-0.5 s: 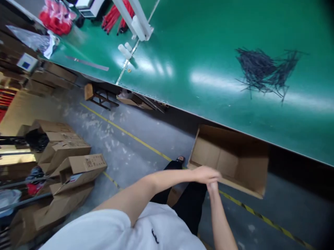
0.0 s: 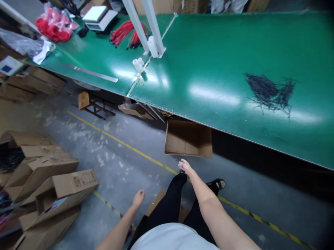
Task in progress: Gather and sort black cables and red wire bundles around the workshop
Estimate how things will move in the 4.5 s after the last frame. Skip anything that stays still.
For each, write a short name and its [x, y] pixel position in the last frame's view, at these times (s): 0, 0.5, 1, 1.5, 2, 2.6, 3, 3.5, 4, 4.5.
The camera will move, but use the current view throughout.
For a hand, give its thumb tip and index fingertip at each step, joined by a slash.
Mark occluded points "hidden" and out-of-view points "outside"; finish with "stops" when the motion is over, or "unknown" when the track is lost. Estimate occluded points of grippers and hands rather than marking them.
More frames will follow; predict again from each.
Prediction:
pile of black twist ties: [269, 92] [269, 92] [269, 92] [269, 86] [252, 82] stops
left hand: [146, 193]/[148, 195] [185, 170]/[187, 171] [299, 159]/[302, 150] [305, 100]/[300, 90] [286, 100]/[282, 90] [287, 87]/[281, 78] [289, 84]/[280, 77] [305, 121]/[298, 111] outside outside
right hand: [180, 163]/[181, 160] [249, 210]/[248, 212] [282, 226]/[280, 223] [288, 192]/[285, 192] [285, 177]/[281, 175] [314, 190]/[307, 190] outside outside outside outside

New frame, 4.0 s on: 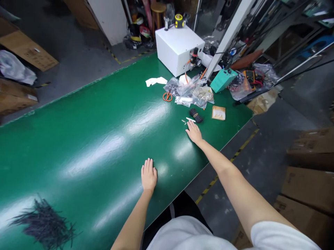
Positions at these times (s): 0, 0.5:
small white stick: [190, 119] [196, 109]
right hand: [187, 130]/[188, 122] [193, 118]/[194, 111]

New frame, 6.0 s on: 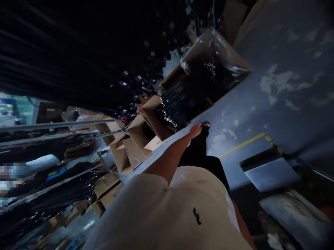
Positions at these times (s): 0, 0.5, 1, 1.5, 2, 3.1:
single black cable: hidden hidden [209, 101] [223, 110] [219, 111] [174, 122]
left hand: [200, 125]/[200, 126] [201, 95]/[201, 93] [209, 101]/[210, 101] [201, 119]/[203, 120] [208, 117]/[213, 112] [162, 121]/[168, 115]
right hand: [227, 190]/[228, 193] [222, 158]/[219, 159] [226, 152]/[223, 153] [229, 105]/[226, 106] [217, 112]/[216, 115] [179, 125]/[184, 125]

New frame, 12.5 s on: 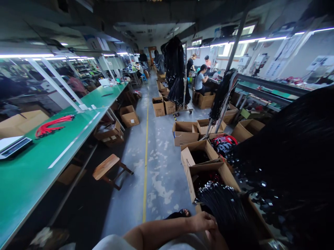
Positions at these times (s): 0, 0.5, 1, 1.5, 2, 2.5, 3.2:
single black cable: hidden hidden hidden outside outside [219, 239] outside
left hand: [215, 228]/[214, 231] [225, 241]/[221, 244] outside outside outside [228, 206]/[232, 211] [219, 186]/[221, 189]

